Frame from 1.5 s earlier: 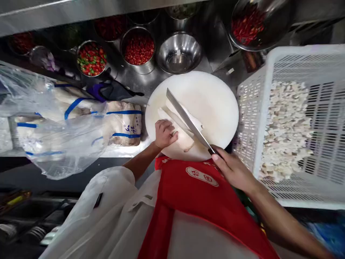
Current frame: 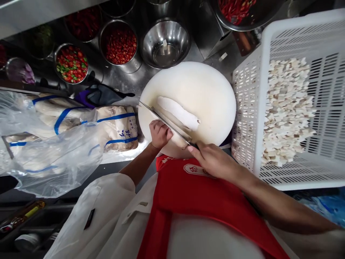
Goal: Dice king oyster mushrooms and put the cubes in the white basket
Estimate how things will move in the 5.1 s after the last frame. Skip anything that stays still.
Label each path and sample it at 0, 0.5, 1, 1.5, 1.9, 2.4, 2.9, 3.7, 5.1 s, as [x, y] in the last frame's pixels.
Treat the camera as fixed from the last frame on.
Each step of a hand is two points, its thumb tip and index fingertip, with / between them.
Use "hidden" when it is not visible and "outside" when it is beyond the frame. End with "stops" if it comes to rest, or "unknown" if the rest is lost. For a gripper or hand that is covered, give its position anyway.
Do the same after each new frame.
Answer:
steel cleaver with black handle: [166, 124] [175, 128] [180, 126] [168, 124] [176, 130] [179, 141] [167, 128] [176, 130] [181, 139]
left hand: [169, 130]/[167, 130] [172, 132]/[169, 128] [175, 140]/[170, 133] [177, 143]/[170, 134] [178, 145]/[171, 136] [178, 145]/[171, 137] [178, 144]/[172, 136] [177, 142]/[173, 137] [180, 143]/[177, 142]
right hand: [192, 151]/[194, 153] [197, 150]/[199, 153] [210, 161]/[209, 164] [187, 143]/[188, 145] [209, 168]/[205, 162] [210, 180]/[207, 173] [190, 152]/[195, 154] [198, 154]/[201, 158] [211, 172]/[215, 177]

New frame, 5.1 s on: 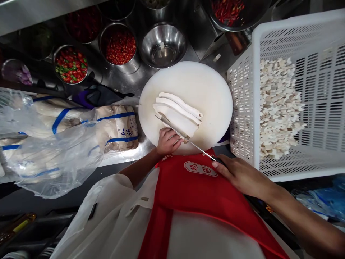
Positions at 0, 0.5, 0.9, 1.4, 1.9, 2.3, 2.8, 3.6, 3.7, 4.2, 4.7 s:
steel cleaver with black handle: [182, 135] [170, 132] [171, 130] [221, 120] [224, 134] [191, 142] [199, 127] [194, 127] [193, 133] [192, 128] [185, 133]
king oyster mushroom piece: [174, 135] [173, 137] [173, 137] [177, 131] [177, 132] [155, 137] [166, 130] [175, 130] [177, 131] [175, 129] [173, 128]
left hand: [181, 140]/[179, 138] [177, 141]/[176, 139] [173, 140]/[175, 137] [175, 136]/[183, 125] [174, 138]/[181, 128] [154, 143]/[160, 129] [169, 135]/[179, 128] [180, 143]/[184, 123] [182, 144]/[181, 123] [185, 140]/[181, 134] [184, 139]/[182, 136]
right hand: [214, 164]/[218, 170] [192, 153]/[193, 151] [196, 158]/[186, 146] [230, 168]/[224, 151] [228, 175]/[223, 159] [215, 170]/[203, 161] [219, 155]/[210, 144] [218, 157]/[208, 145] [218, 158]/[207, 146] [223, 153]/[212, 144] [222, 162]/[208, 152]

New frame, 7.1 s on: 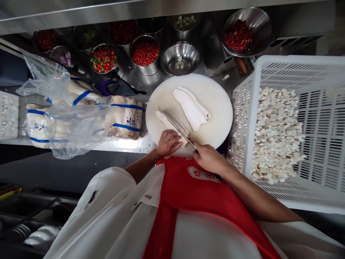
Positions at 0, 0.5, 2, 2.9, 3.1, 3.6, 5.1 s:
steel cleaver with black handle: [176, 127] [178, 133] [174, 130] [174, 135] [175, 133] [175, 133] [218, 133]
king oyster mushroom piece: [173, 127] [172, 127] [173, 128] [172, 127] [173, 126] [175, 127] [187, 115]
stack of king oyster mushroom slices: [191, 107] [191, 107] [191, 107] [191, 107] [191, 107] [191, 107] [179, 70]
left hand: [182, 144]/[181, 138] [181, 144]/[180, 141] [179, 144]/[179, 141] [179, 147]/[180, 145] [179, 147]/[180, 145] [177, 145]/[180, 142] [182, 75]/[179, 64]
right hand: [195, 152]/[189, 146] [201, 161]/[198, 161] [191, 154]/[187, 148] [191, 156]/[188, 151] [188, 159]/[183, 144] [197, 164]/[185, 147] [223, 167]/[216, 155]

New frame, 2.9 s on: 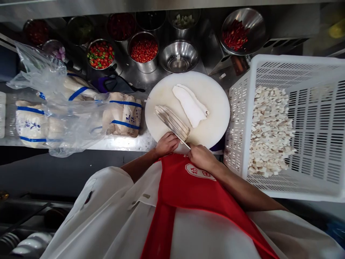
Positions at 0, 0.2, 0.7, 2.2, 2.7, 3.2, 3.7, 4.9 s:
steel cleaver with black handle: [174, 131] [176, 129] [176, 128] [218, 127] [190, 128] [177, 133] [176, 137] [172, 135]
king oyster mushroom piece: [172, 122] [173, 122] [175, 123] [188, 111] [184, 112] [181, 111] stops
stack of king oyster mushroom slices: [190, 104] [190, 104] [190, 104] [180, 65] [170, 134] stops
left hand: [179, 143]/[181, 142] [179, 143]/[180, 141] [177, 141]/[180, 138] [183, 70]/[180, 59] [169, 155]/[174, 138] [162, 134]/[163, 120] [168, 148]/[171, 139] [169, 149]/[171, 139]
right hand: [192, 152]/[188, 147] [188, 154]/[183, 140] [199, 158]/[187, 142] [223, 160]/[216, 149] [207, 155]/[198, 149] [193, 157]/[185, 148] [189, 164]/[189, 148] [186, 163]/[185, 159]

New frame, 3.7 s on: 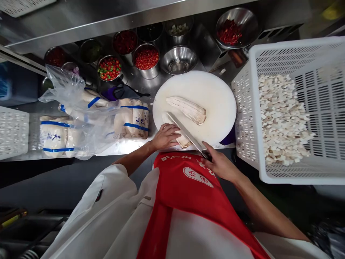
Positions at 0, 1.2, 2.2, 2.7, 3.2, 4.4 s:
steel cleaver with black handle: [186, 133] [181, 132] [189, 141] [188, 136] [191, 134] [194, 139]
stack of king oyster mushroom slices: [177, 133] [178, 133] [184, 138] [182, 136] [181, 131] [179, 139]
left hand: [179, 145]/[181, 136] [181, 146]/[181, 136] [192, 134]/[192, 133] [203, 126]/[196, 124] [189, 141]/[189, 139] [197, 134]/[200, 135]
right hand: [202, 158]/[201, 143] [199, 157]/[198, 154] [199, 156]/[193, 144] [206, 161]/[198, 148] [212, 164]/[203, 151] [208, 160]/[201, 146]

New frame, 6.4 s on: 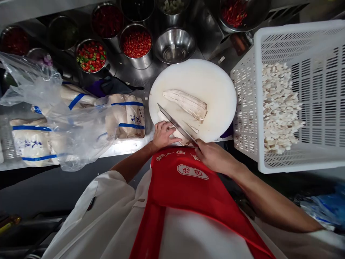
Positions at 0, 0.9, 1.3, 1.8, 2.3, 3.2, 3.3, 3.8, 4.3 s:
steel cleaver with black handle: [177, 125] [178, 127] [174, 127] [166, 116] [177, 130] [176, 132] [176, 131] [167, 121] [177, 130]
left hand: [181, 141]/[175, 130] [177, 138]/[173, 130] [176, 135]/[172, 130] [176, 135]/[172, 129] [175, 136]/[172, 129] [172, 135]/[169, 130] [172, 134]/[169, 130] [173, 136]/[171, 131] [174, 136]/[171, 130]
right hand: [195, 148]/[193, 146] [201, 156]/[193, 145] [197, 155]/[193, 150] [182, 136]/[181, 135] [196, 155]/[192, 150] [198, 159]/[188, 150] [197, 158]/[187, 148] [183, 141]/[182, 140] [196, 154]/[192, 154]

